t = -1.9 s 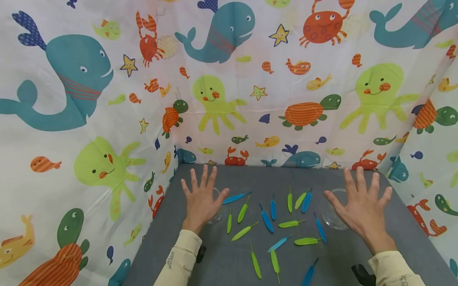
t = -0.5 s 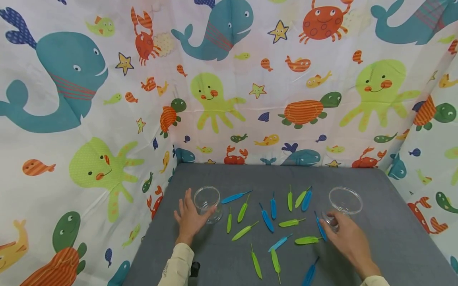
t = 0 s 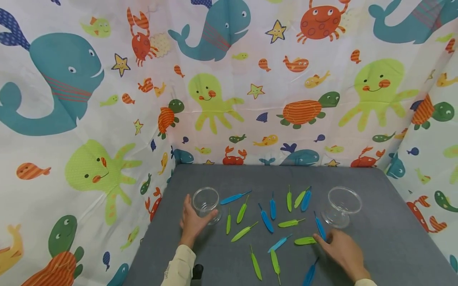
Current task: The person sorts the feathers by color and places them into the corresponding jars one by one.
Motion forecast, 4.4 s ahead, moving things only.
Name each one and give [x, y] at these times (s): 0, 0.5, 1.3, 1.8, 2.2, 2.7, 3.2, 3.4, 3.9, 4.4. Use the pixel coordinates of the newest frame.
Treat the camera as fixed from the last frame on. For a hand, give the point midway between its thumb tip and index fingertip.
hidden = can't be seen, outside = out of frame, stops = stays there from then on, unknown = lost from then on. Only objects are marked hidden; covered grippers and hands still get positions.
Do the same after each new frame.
green feather: [305, 241] [301, 241] [309, 236] [311, 233] [314, 239] [300, 220] [271, 200] [258, 196] [240, 193] [225, 192]
blue feather: [320, 227] [320, 227] [308, 218] stops
right hand: [320, 238] [311, 241] [308, 240] [313, 238] [314, 234] [300, 213] [271, 194] [260, 190] [240, 188] [226, 187]

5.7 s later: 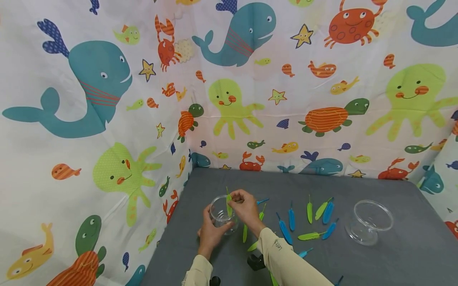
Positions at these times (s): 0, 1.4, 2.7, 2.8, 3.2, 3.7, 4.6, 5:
green feather: [229, 204] [224, 219] stops
green feather: [310, 212] [310, 212] [311, 205] [310, 205] [310, 206] [307, 206] [303, 201] [293, 196]
right hand: [230, 198] [256, 200] [311, 203] [311, 204] [310, 205] [310, 207] [306, 202] [294, 193]

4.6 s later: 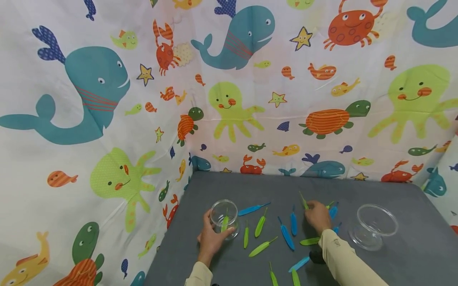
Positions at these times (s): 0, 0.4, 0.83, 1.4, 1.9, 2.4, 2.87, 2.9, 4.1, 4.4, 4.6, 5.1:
green feather: [305, 204] [294, 199] [277, 195] [256, 194] [239, 196] [228, 201] [227, 203] [227, 203] [227, 222] stops
right hand: [308, 206] [295, 197] [278, 191] [256, 191] [240, 194] [229, 199] [227, 202] [227, 202] [257, 200] [271, 199] [281, 199] [294, 197]

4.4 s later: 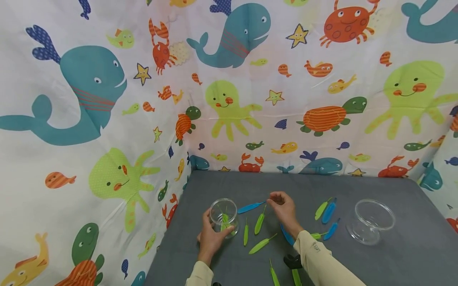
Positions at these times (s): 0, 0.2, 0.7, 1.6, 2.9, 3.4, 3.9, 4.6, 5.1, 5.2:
green feather: [321, 211] [321, 211] [321, 211] [321, 211] [321, 206] [312, 200] [300, 194] [283, 188] [273, 185] [270, 186]
right hand: [270, 197] [279, 196] [293, 194] [321, 199] [325, 203] [313, 195] [300, 190] [282, 183] [273, 181] [270, 181]

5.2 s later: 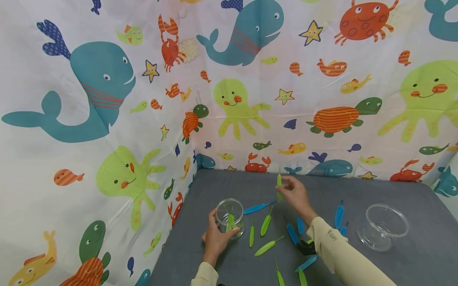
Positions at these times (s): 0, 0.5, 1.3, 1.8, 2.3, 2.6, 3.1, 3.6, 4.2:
green feather: [279, 188] [260, 189] [233, 201] [232, 220] hidden hidden hidden hidden hidden
right hand: [279, 182] [259, 186] [232, 200] [233, 198] [250, 193] [259, 194] [267, 201] [267, 217] [265, 223]

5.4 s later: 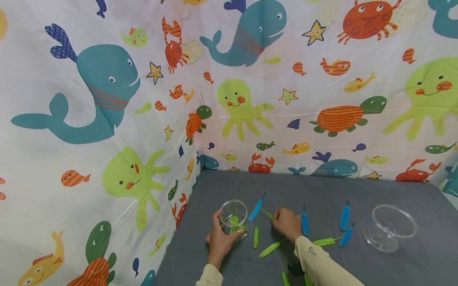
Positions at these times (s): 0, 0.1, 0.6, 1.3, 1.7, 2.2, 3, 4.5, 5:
green feather: [270, 216] [271, 215] [270, 215] [253, 203] [242, 203] [238, 204] [236, 203] [231, 220] [231, 220]
right hand: [280, 219] [278, 219] [269, 210] [252, 198] [241, 198] [237, 200] [235, 199] [307, 218] [325, 225]

